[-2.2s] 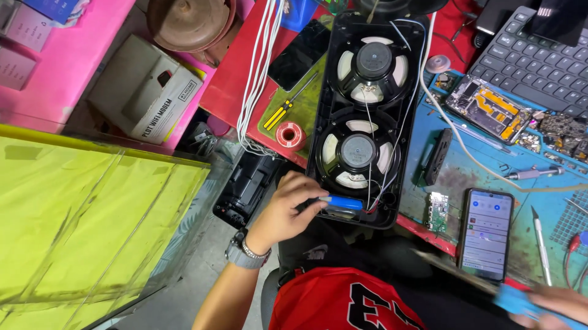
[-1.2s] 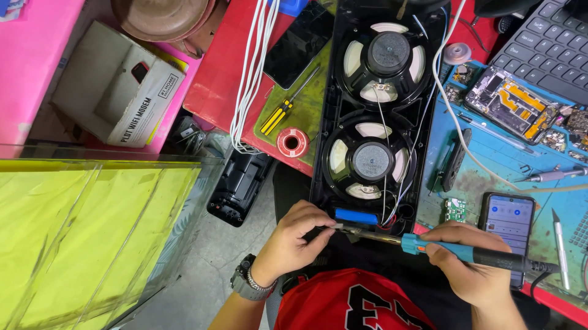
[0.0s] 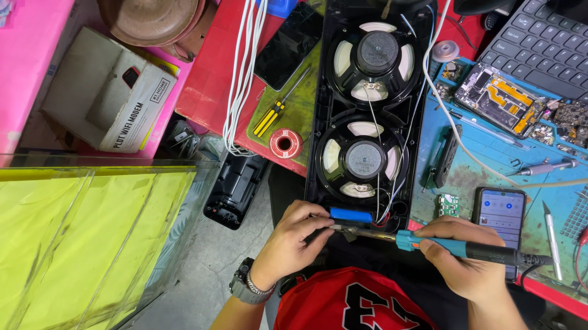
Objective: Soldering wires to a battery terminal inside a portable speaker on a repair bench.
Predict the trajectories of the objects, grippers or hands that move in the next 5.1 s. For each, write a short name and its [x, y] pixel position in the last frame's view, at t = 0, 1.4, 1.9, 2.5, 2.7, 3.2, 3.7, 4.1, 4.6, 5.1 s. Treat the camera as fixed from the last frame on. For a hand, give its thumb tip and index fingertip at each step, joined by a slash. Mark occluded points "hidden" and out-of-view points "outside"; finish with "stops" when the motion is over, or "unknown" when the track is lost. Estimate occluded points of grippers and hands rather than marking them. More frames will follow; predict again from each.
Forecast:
blue and black soldering iron: [440, 246] [441, 248] [442, 247] [442, 246] [443, 247] [449, 248] [448, 250] [449, 251] stops
short dark glue stick: [332, 226] [334, 227] [334, 227] [334, 226] [335, 226] [343, 229] [344, 228] stops
left hand: [332, 232]/[334, 222] [333, 233]/[335, 224] [332, 231]/[335, 223] [330, 229]/[334, 223] [331, 231]/[334, 223] [339, 233]/[342, 225] [341, 232]/[343, 226] [341, 233]/[344, 227] stops
right hand: [425, 239]/[418, 233] [425, 240]/[418, 234] [424, 239]/[418, 236] [424, 240]/[419, 236] [425, 239]/[420, 235] [431, 240]/[426, 236] [431, 240]/[425, 236] [433, 242]/[426, 238] stops

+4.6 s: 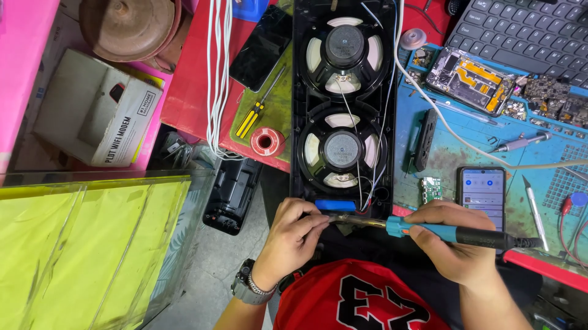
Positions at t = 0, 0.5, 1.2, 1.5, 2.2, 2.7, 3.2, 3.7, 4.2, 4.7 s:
right hand: [413, 224]/[408, 220] [412, 226]/[406, 223] [414, 227]/[408, 223] [415, 227]/[408, 222] [416, 229]/[409, 225] [418, 230]/[411, 225] [418, 231]/[412, 227] stops

